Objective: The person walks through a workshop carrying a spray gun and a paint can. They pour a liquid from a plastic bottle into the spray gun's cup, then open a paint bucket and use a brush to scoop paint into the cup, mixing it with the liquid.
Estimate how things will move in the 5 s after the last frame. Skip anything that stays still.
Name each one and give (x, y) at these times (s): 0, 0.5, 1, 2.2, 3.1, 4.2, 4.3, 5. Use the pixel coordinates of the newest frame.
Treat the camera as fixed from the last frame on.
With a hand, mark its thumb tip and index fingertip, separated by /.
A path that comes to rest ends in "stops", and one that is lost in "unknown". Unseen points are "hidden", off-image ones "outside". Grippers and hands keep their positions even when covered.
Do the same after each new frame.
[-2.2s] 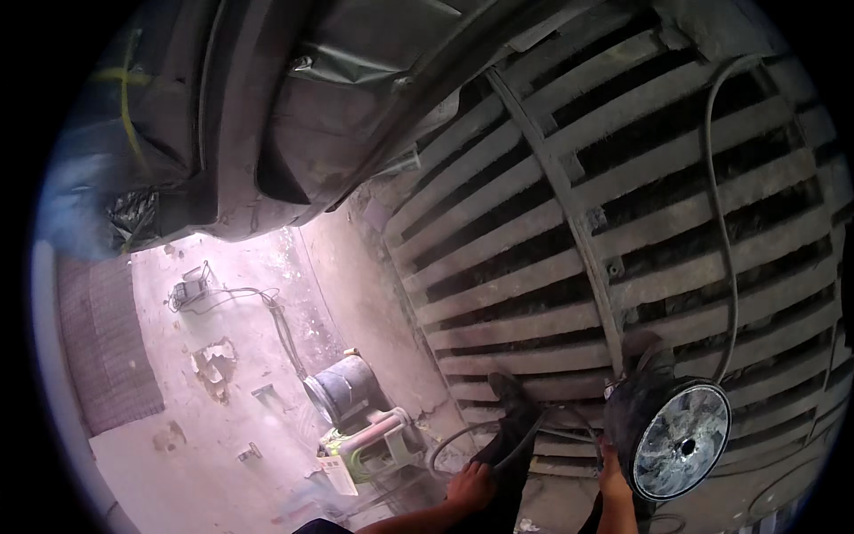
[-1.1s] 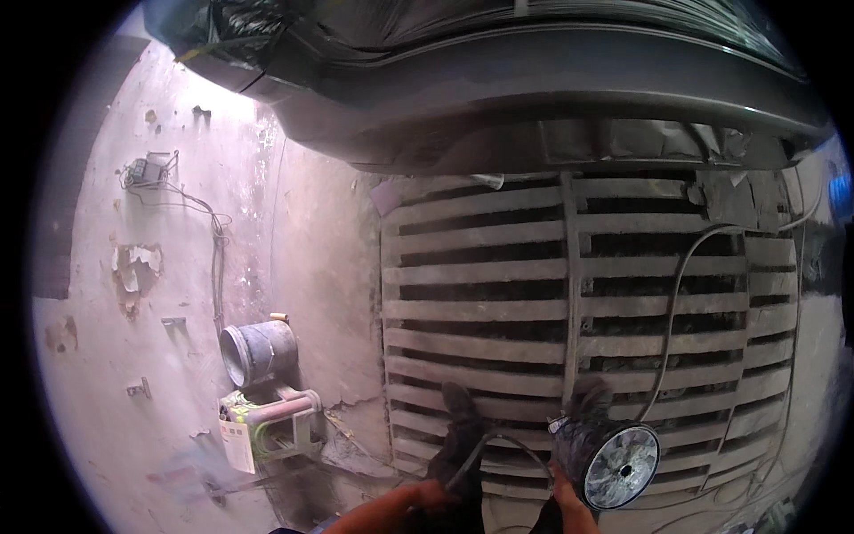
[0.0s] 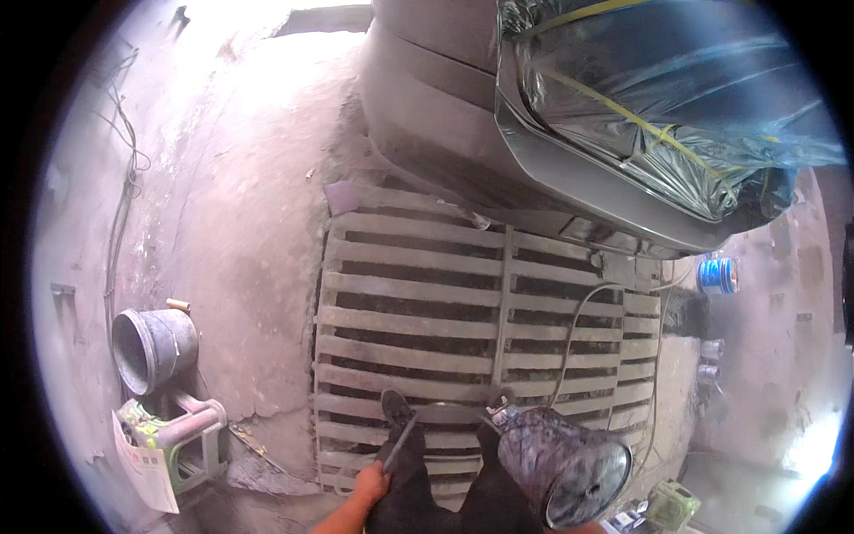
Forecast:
spray gun with paint cup: (550, 457) (488, 447) (476, 433) (515, 401) (440, 390) (259, 457) (253, 453) (164, 294)
long grey air hose: (403, 438) (382, 413) (341, 388) (351, 353) (296, 337) (218, 306) (216, 300) (189, 191)
left hand: (389, 473)/(381, 467) (330, 455)/(321, 453) (278, 409)/(278, 406) (287, 375)/(280, 372) (239, 356)/(248, 343) (163, 299)/(168, 297) (163, 292)/(167, 291) (148, 228)/(147, 231)
right hand: (499, 450)/(496, 444) (490, 437)/(488, 427) (470, 429)/(472, 415) (502, 401)/(495, 384) (423, 381)/(431, 365) (218, 435)/(220, 426) (213, 430)/(215, 421) (157, 280)/(162, 276)

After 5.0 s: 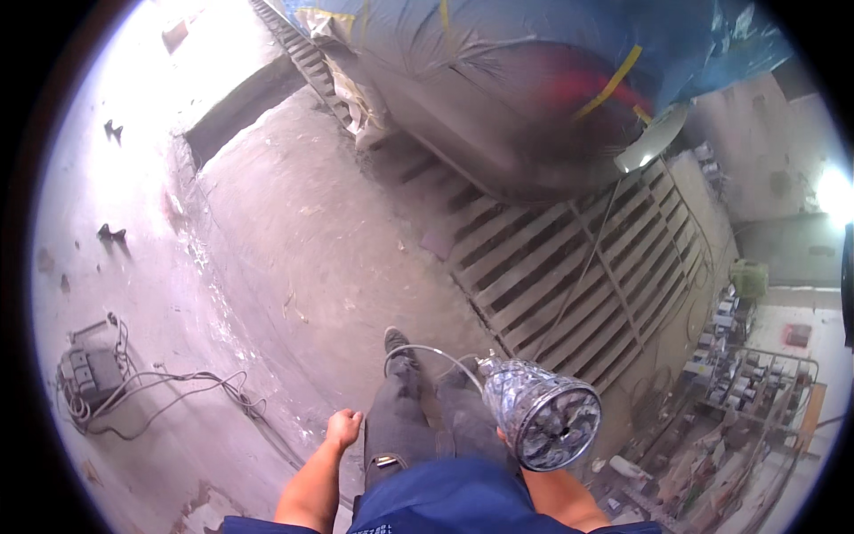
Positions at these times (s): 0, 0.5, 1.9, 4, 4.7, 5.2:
spray gun with paint cup: (530, 406) (477, 397) (418, 366) (577, 388) (501, 311) (498, 312)
long grey air hose: (427, 348) (460, 336) (460, 359) (440, 318) (371, 294) (361, 295)
left hand: (361, 414)/(355, 417) (397, 434)/(386, 407) (346, 380)/(343, 360) (405, 315)/(398, 313) (336, 304)/(328, 304) (324, 303)/(320, 297)
right hand: (507, 410)/(504, 405) (490, 388)/(492, 376) (435, 388)/(439, 380) (564, 374)/(572, 371) (476, 302)/(479, 297) (471, 304)/(476, 300)

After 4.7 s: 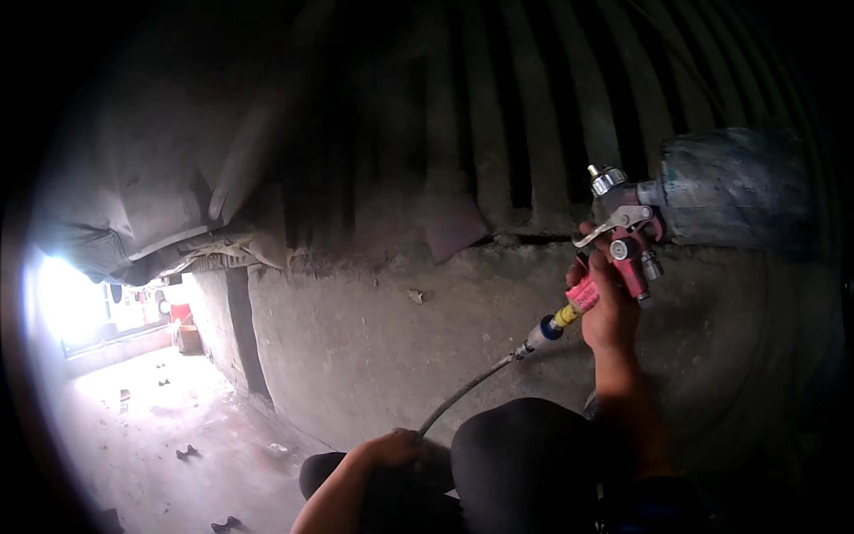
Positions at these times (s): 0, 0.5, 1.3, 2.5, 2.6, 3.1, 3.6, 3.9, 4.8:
spray gun with paint cup: (660, 207) (656, 212) (615, 204) (377, 249) (379, 246) (435, 259) (419, 325) (436, 333) hidden
long grey air hose: (467, 387) (466, 391) (546, 359) hidden hidden (492, 381) (511, 373) (518, 388) (523, 511)
left hand: (425, 453)/(421, 457) (422, 454)/(417, 446) (502, 391)/(507, 388) (478, 387)/(493, 380) (483, 385)/(496, 378) (479, 395)/(491, 387) (496, 388)/(504, 382) (496, 404)/(504, 399) (468, 530)/(480, 526)
right hand: (596, 256)/(591, 232) (596, 264)/(598, 240) (544, 275)/(556, 232) (412, 312)/(425, 297) (414, 312)/(426, 297) (451, 315)/(432, 293) (426, 340)/(399, 307) (424, 340)/(433, 305) outside

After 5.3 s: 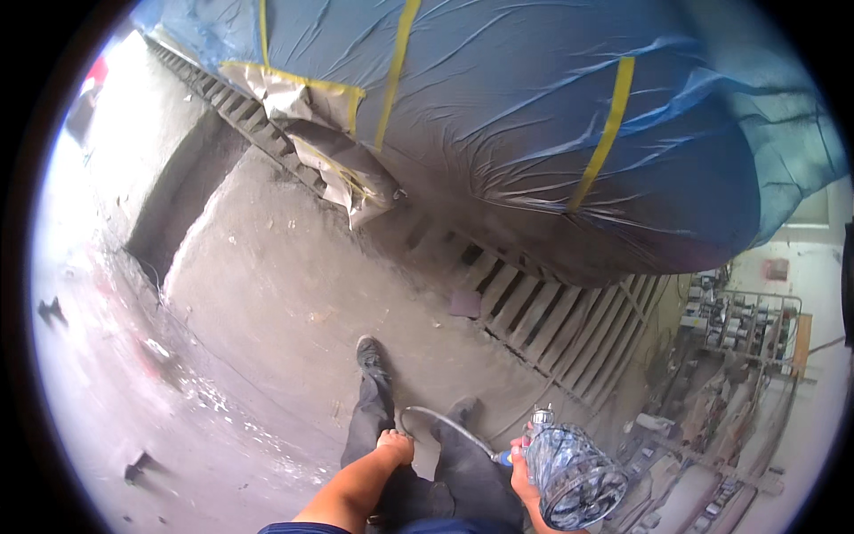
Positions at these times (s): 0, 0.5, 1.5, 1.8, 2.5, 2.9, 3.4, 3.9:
spray gun with paint cup: (564, 467) (499, 462) (309, 432) (233, 383) (193, 289) (201, 330) (290, 527) hidden
long grey air hose: (443, 419) (427, 413) (442, 426) (358, 412) (308, 353) (322, 398) (357, 477) (456, 521)
left hand: (409, 449)/(408, 442) (346, 403)/(339, 384) (233, 326)/(244, 298) (181, 276)/(191, 249) (161, 242)/(167, 231) (163, 241)/(170, 234) (205, 235)/(211, 235) (247, 283)/(250, 285)
right hand: (519, 452)/(530, 438) (485, 453)/(499, 438) (290, 407)/(310, 407) (247, 389)/(264, 393) (205, 297)/(217, 301) (206, 335)/(217, 342) (282, 487)/(284, 486) outside

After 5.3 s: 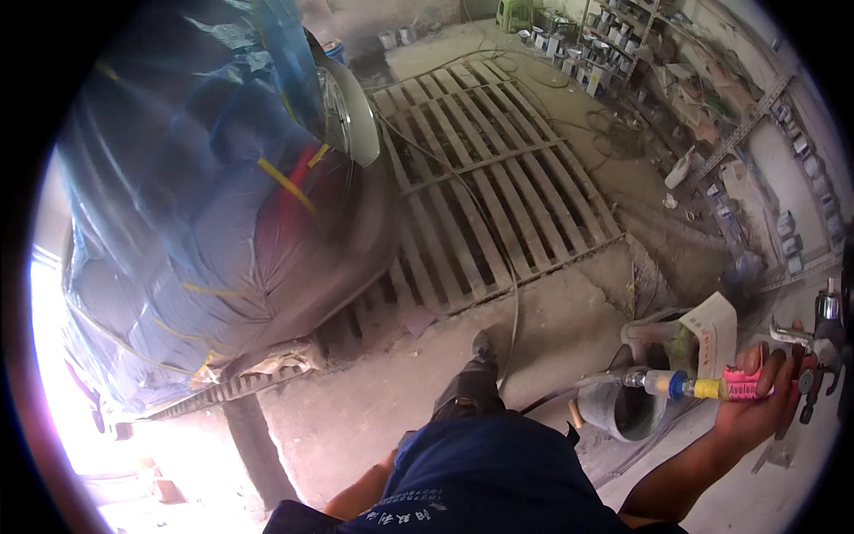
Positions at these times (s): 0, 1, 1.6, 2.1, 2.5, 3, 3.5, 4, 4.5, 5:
spray gun with paint cup: (825, 363) (765, 129) (699, 46) (643, 11) outside outside outside outside outside outside
long grey air hose: (514, 347) (627, 274) (623, 195) (599, 151) (590, 114) (561, 82) (537, 60) (512, 30) (486, 9) (463, 3)
left hand: (412, 450)/(417, 456) (519, 377)/(522, 388) (561, 284)/(565, 295) (570, 208)/(575, 218) (586, 171)/(591, 180) (534, 132)/(536, 139) (491, 48)/(496, 52) (485, 28)/(487, 32) (462, 27)/(465, 31) (460, 18)/(456, 23)
right hand: (789, 359)/(795, 324) (743, 137)/(739, 127) (680, 60)/(674, 56) (631, 23)/(625, 19) outside outside outside outside outside outside

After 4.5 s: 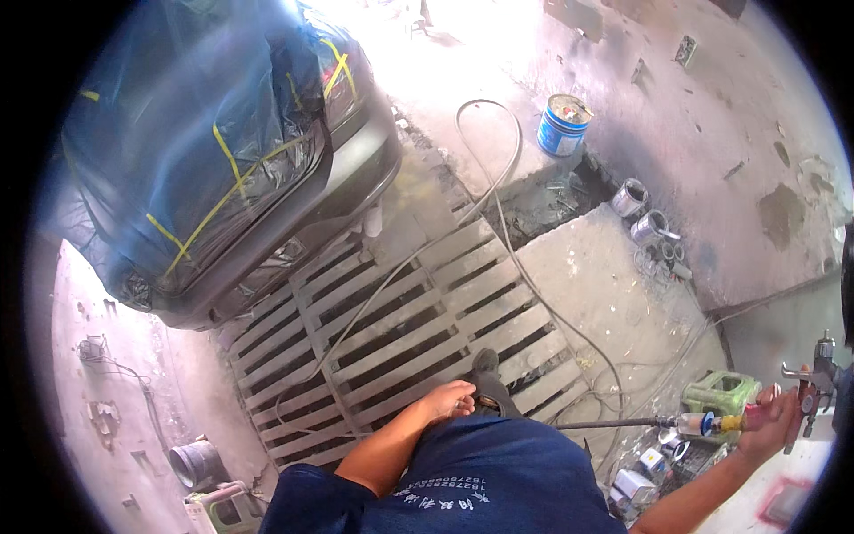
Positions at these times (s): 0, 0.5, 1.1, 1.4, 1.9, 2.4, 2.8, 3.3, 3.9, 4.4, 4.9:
spray gun with paint cup: (821, 387) (825, 254) (806, 190) (772, 168) (727, 124) (679, 114) (644, 100) (662, 105) (634, 105) (627, 93) (633, 97)
long grey air hose: (603, 423) (655, 353) (680, 296) (634, 290) (540, 238) (521, 214) (520, 234) stops
left hand: (472, 388)/(474, 391) (516, 381)/(518, 368) (586, 367)/(579, 356) (599, 310)/(595, 308) (682, 191)/(666, 156) (663, 156)/(651, 143) (640, 143)/(634, 143) (641, 155)/(634, 155) (624, 146)/(606, 139) (619, 132)/(594, 121) (627, 136)/(606, 128)
right hand: (791, 391)/(804, 371) (810, 263)/(808, 253) (794, 193)/(787, 194) (750, 179)/(745, 173) (696, 134)/(691, 126) (660, 132)/(657, 127) (674, 111)/(665, 100) (686, 79)/(668, 65) (645, 80)/(640, 66) (635, 69)/(630, 55) (644, 75)/(636, 60)

